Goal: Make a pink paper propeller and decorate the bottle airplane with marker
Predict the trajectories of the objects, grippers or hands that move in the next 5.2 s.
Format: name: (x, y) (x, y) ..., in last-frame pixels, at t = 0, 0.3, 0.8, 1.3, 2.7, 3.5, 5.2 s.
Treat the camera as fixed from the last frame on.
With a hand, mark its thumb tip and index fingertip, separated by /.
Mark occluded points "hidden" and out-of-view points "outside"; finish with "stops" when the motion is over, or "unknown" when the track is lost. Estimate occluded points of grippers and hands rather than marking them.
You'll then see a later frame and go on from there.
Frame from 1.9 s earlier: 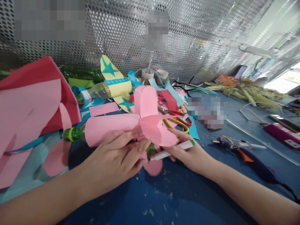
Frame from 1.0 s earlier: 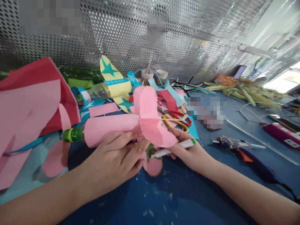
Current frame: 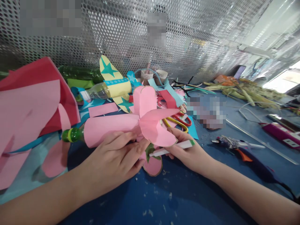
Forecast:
pink paper-covered bottle airplane: (127, 127) (126, 127) (127, 126) (127, 125) hidden (147, 121) (143, 115)
white marker with green end: (172, 148) (174, 145) (175, 145) (177, 141) (186, 128) (181, 131) (211, 152)
right hand: (161, 142)/(171, 147) (163, 140)/(172, 144) (163, 141)/(173, 145) (167, 131)/(177, 138) (179, 118)/(170, 124) (168, 133)/(171, 127) (205, 145)/(189, 159)

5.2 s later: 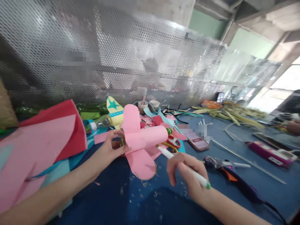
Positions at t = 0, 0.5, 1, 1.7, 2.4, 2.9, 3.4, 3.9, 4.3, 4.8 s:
pink paper-covered bottle airplane: (142, 140) (152, 149) (151, 149) (150, 149) (153, 151) stops
white marker with green end: (185, 167) (176, 177) (175, 179) (176, 174) (178, 178) (170, 179) (169, 179) (175, 179) (177, 178) (179, 175)
left hand: (135, 142)/(126, 134) (141, 160)/(134, 148) unknown
right hand: (180, 162)/(172, 174) (171, 176)/(167, 184) (164, 173)/(164, 187) (156, 171)/(162, 174) (158, 176)/(164, 177) (154, 178)/(157, 179) (153, 180)/(156, 180) (155, 179)/(161, 180) (153, 178)/(158, 177) (156, 174)/(166, 176)

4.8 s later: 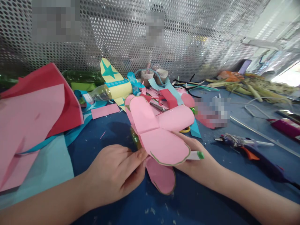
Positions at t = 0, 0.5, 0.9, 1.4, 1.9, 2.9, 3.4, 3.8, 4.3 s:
white marker with green end: (192, 156) (194, 149) (194, 150) (185, 169) (185, 166) (194, 158) (193, 159) (195, 161) (198, 157)
left hand: (142, 159)/(145, 164) (142, 159)/(147, 160) (142, 158)/(142, 167) (142, 158)/(142, 169) (143, 158)/(144, 166) (142, 159)/(143, 167) (142, 159)/(141, 168) (142, 158)/(140, 168) (142, 158)/(139, 171)
right hand: (162, 154)/(174, 156) (171, 148)/(181, 150) (171, 150)/(182, 152) (166, 167)/(169, 173) (163, 165)/(164, 167) (166, 152)/(173, 153) (167, 156)/(179, 158) (170, 160)/(177, 163) unknown

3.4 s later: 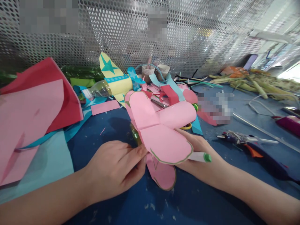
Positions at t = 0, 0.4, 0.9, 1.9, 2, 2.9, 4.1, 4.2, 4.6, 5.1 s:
white marker with green end: (194, 156) (196, 158) (199, 154) (205, 146) (200, 148) (188, 152) stops
left hand: (142, 155)/(140, 165) (142, 155)/(140, 164) (142, 154)/(138, 167) (143, 154)/(140, 165) (144, 154)/(143, 161) (142, 154)/(147, 153) (141, 155)/(150, 149) (142, 155)/(149, 150) (143, 153)/(149, 148) (143, 154)/(151, 146)

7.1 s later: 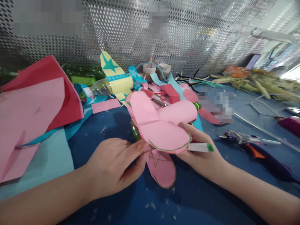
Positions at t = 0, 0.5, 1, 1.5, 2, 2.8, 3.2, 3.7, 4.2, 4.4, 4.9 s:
left hand: (144, 152)/(149, 144) (144, 152)/(151, 144) (143, 152)/(148, 148) (143, 152)/(146, 155) (144, 153)/(147, 152) (144, 152)/(149, 147) (144, 153)/(148, 149) (144, 151)/(150, 145) (144, 153)/(147, 150) (144, 151)/(148, 147) (143, 152)/(147, 151)
right hand: (167, 144)/(179, 147) (165, 147)/(176, 147) (166, 145)/(177, 146) (166, 146)/(179, 147) (165, 146)/(176, 147) (164, 147)/(176, 149) (166, 147)/(176, 151) (165, 148)/(174, 150) (166, 149)/(174, 152) (165, 150)/(170, 151) (165, 151)/(174, 153)

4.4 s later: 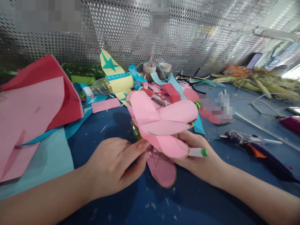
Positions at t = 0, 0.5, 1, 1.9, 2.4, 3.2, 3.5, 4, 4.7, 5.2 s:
right hand: (165, 150)/(171, 151) (165, 151)/(175, 153) (165, 148)/(176, 151) (165, 150)/(174, 151) (166, 148)/(176, 151) stops

